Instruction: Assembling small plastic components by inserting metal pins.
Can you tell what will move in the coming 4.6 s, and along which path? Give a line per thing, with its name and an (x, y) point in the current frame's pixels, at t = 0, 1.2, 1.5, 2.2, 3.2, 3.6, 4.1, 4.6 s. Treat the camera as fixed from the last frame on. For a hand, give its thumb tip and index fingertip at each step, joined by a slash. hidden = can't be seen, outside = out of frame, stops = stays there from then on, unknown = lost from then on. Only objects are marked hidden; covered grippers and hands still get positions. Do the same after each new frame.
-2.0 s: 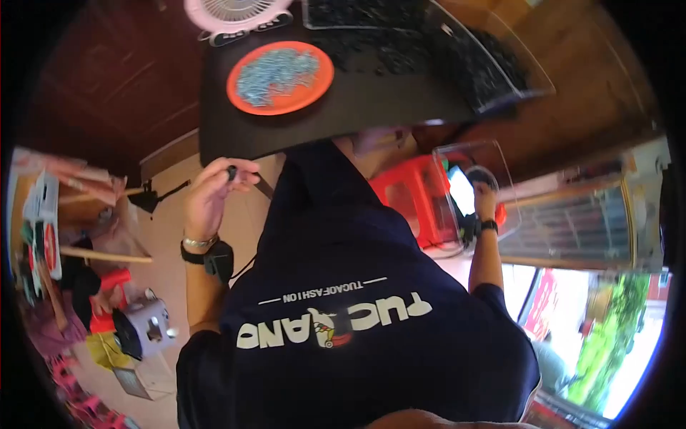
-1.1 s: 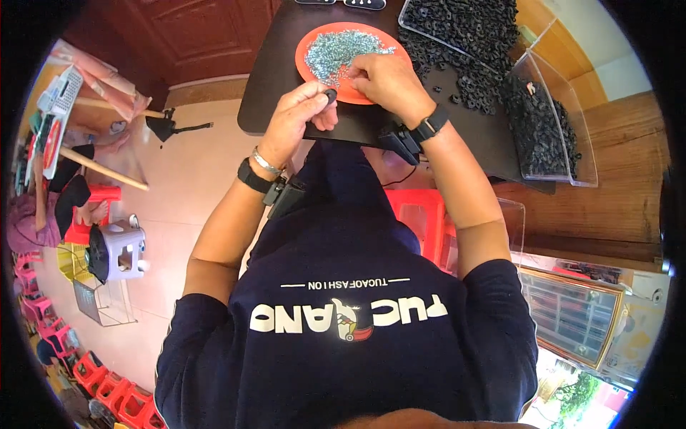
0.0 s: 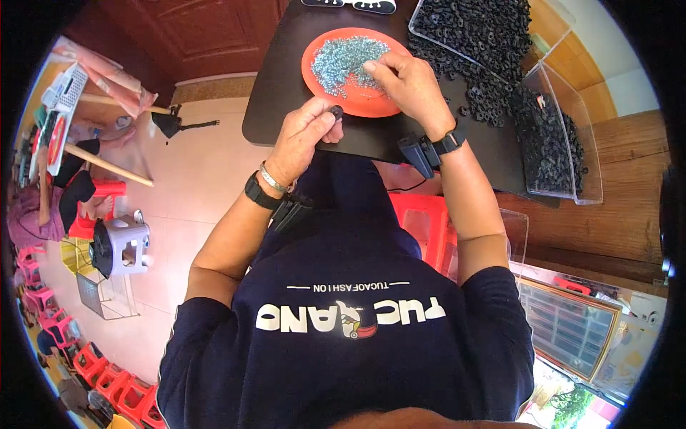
small black plastic ring piece: (337, 112) (336, 117) (336, 110) (346, 120) (339, 130) stops
small black plastic clip piece: hidden hidden hidden (429, 97) (359, 121) (353, 132) (346, 134) (342, 133)
left hand: (331, 114)/(341, 118) (330, 117)/(342, 117) (329, 110)/(340, 119) (338, 117)/(350, 128) (334, 130)/(342, 134) (335, 134)/(342, 139) (336, 139)/(339, 145) (333, 135)/(333, 141)
right hand: (367, 71)/(378, 77) (336, 138)/(349, 115) (413, 100)/(416, 93) (434, 98)/(428, 87) (367, 117)/(357, 113) (361, 129)/(350, 127) (356, 131)/(348, 129) (356, 123)/(352, 124)

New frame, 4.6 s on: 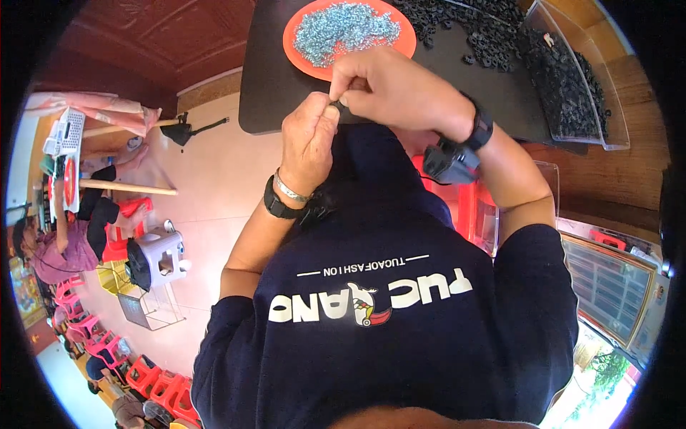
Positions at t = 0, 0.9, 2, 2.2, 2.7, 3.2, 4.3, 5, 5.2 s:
small black plastic ring piece: (336, 106) (337, 70) (379, 61) hidden hidden hidden hidden hidden hidden
small black plastic clip piece: (340, 104) (339, 66) (381, 57) hidden hidden hidden hidden hidden hidden
small black plastic ring piece: hidden hidden (475, 57) (475, 57) (475, 62) (432, 54) (320, 104) (346, 88) (344, 89)
left hand: (332, 108)/(334, 115) (326, 68)/(345, 68) (342, 78)/(370, 77) (320, 81)/(344, 82) (322, 83)/(343, 89) (349, 87)/(367, 93) (320, 108)/(332, 117) (345, 93)/(358, 101) (342, 96)/(356, 100)
right hand: (351, 91)/(348, 93) (340, 90)/(331, 57) (381, 68)/(390, 44) (548, 24)/(561, 10) (472, 59)/(470, 50) (433, 64)/(424, 47) (362, 56)/(363, 52) (351, 70)/(346, 71) (351, 84)/(347, 82)

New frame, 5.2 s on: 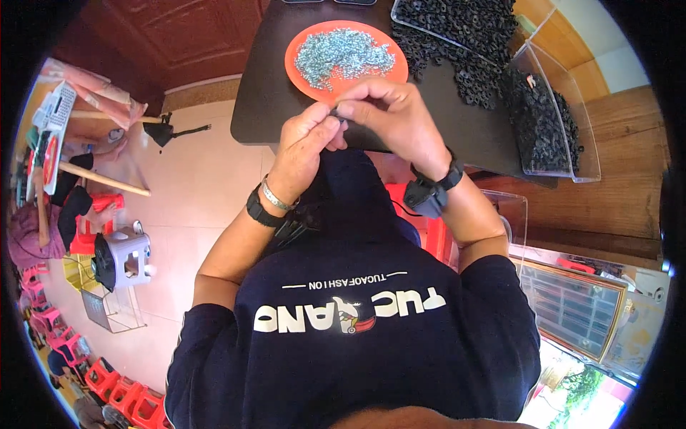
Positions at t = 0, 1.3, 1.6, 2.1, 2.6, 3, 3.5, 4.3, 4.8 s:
small black plastic ring piece: (337, 113) (290, 117) (291, 115) (308, 116) (319, 120) (322, 119) (337, 115) (341, 122) (324, 91)
small black plastic clip piece: hidden hidden hidden hidden hidden hidden (367, 95) (346, 121) (330, 83)
left hand: (333, 118)/(344, 124) (300, 110)/(302, 126) (298, 110)/(303, 124) (307, 114)/(313, 128) (314, 120)/(322, 132) (317, 122)/(326, 129) (331, 118)/(343, 123) (344, 128)/(341, 137) (318, 91)/(337, 96)
right hand: (344, 108)/(340, 106) (427, 62)/(424, 56) (420, 66)/(419, 61) (424, 64)/(422, 60) (433, 64)/(433, 62) (435, 63)/(437, 59) (376, 90)/(367, 86) (353, 115)/(350, 112) (328, 114)/(328, 80)

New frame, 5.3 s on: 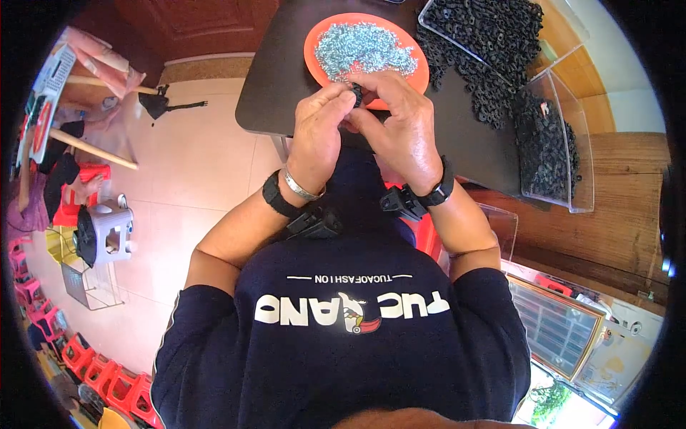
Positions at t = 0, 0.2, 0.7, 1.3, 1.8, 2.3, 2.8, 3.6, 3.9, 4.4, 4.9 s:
small black plastic ring piece: (356, 95) (357, 100) (368, 100) (517, 80) hidden hidden hidden hidden hidden hidden hidden
small black plastic clip piece: (358, 91) (359, 96) (371, 96) (520, 78) hidden hidden hidden hidden hidden hidden hidden
small black plastic ring piece: hidden hidden hidden hidden (447, 76) (436, 85) (376, 119) (323, 116) (327, 116) (362, 104) (353, 109)
tiny silver metal pin: hidden hidden hidden hidden hidden hidden hidden hidden (368, 74) (373, 89) hidden
left hand: (349, 93)/(367, 97) (347, 99)/(364, 106) (362, 100)/(377, 106) (346, 96)/(365, 107) (340, 103)/(355, 114) (351, 110)/(362, 121) (359, 118)/(376, 131) (318, 115)/(330, 129) (321, 115)/(332, 127) (357, 108)/(363, 118) (354, 110)/(360, 119)
right hand: (354, 109)/(356, 81) (354, 112)/(357, 84) (360, 115)/(368, 90) (496, 77)/(516, 66) (451, 83)/(459, 75) (443, 89)/(436, 77) (379, 129)/(386, 112) (365, 74)/(362, 70) (372, 66)/(373, 66) (380, 84)/(374, 87) (372, 127)/(371, 106)

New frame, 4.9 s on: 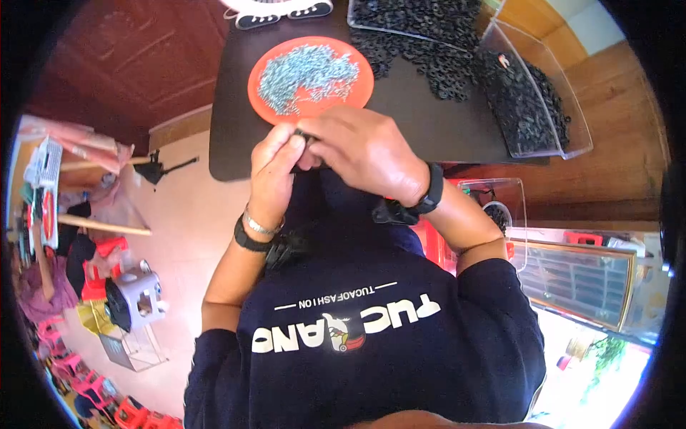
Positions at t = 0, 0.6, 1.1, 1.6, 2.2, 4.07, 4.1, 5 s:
small black plastic ring piece: (301, 136) (287, 149) (292, 150) (296, 150) (306, 144) (289, 145) stops
small black plastic clip piece: hidden hidden hidden hidden (350, 97) (292, 141) stops
left hand: (301, 138)/(312, 143) (282, 151)/(295, 155) (287, 152)/(298, 157) (291, 152)/(303, 156) (302, 150)/(314, 150) (284, 149)/(293, 151) (284, 150)/(293, 152) (291, 150)/(293, 151)
right hand: (321, 148)/(311, 129) (445, 78)/(441, 74) (434, 73)/(431, 64) (398, 68)/(404, 64) (355, 94)/(351, 94) (297, 137)/(299, 136) stops

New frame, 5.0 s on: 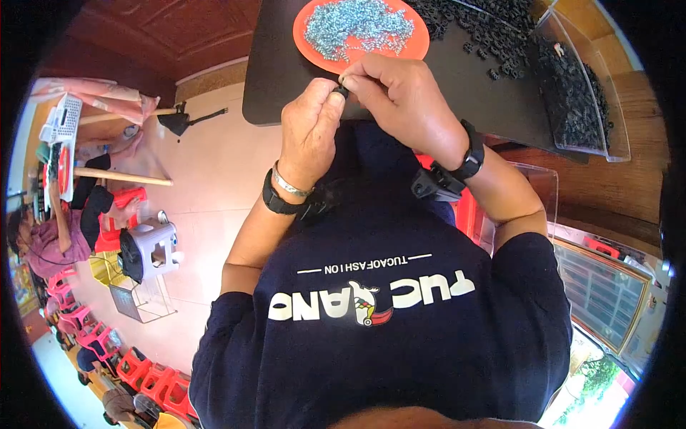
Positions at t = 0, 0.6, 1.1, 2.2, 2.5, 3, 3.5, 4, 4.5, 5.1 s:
small black plastic ring piece: (340, 92) (340, 80) (351, 83) (374, 92) (380, 95) hidden hidden hidden hidden hidden
small black plastic ring piece: hidden hidden hidden hidden hidden (502, 74) (495, 71) (425, 79) (374, 86) (321, 98)
left hand: (339, 95)/(340, 98) (336, 88)/(344, 94) (346, 88)/(359, 90) (355, 87)/(373, 87) (372, 95)/(384, 100) (378, 103)/(389, 115) (381, 108)/(390, 120) (381, 102)/(389, 112) (360, 111)/(367, 115) (330, 102)/(343, 109)
right hand: (350, 83)/(349, 84) (354, 85)/(352, 73) (350, 101)/(358, 81) (362, 99)/(368, 85) (384, 107)/(384, 79) (581, 43)/(590, 35) (488, 73)/(491, 65) (424, 98)/(419, 68) (374, 113)/(340, 92) (365, 41)/(367, 36)

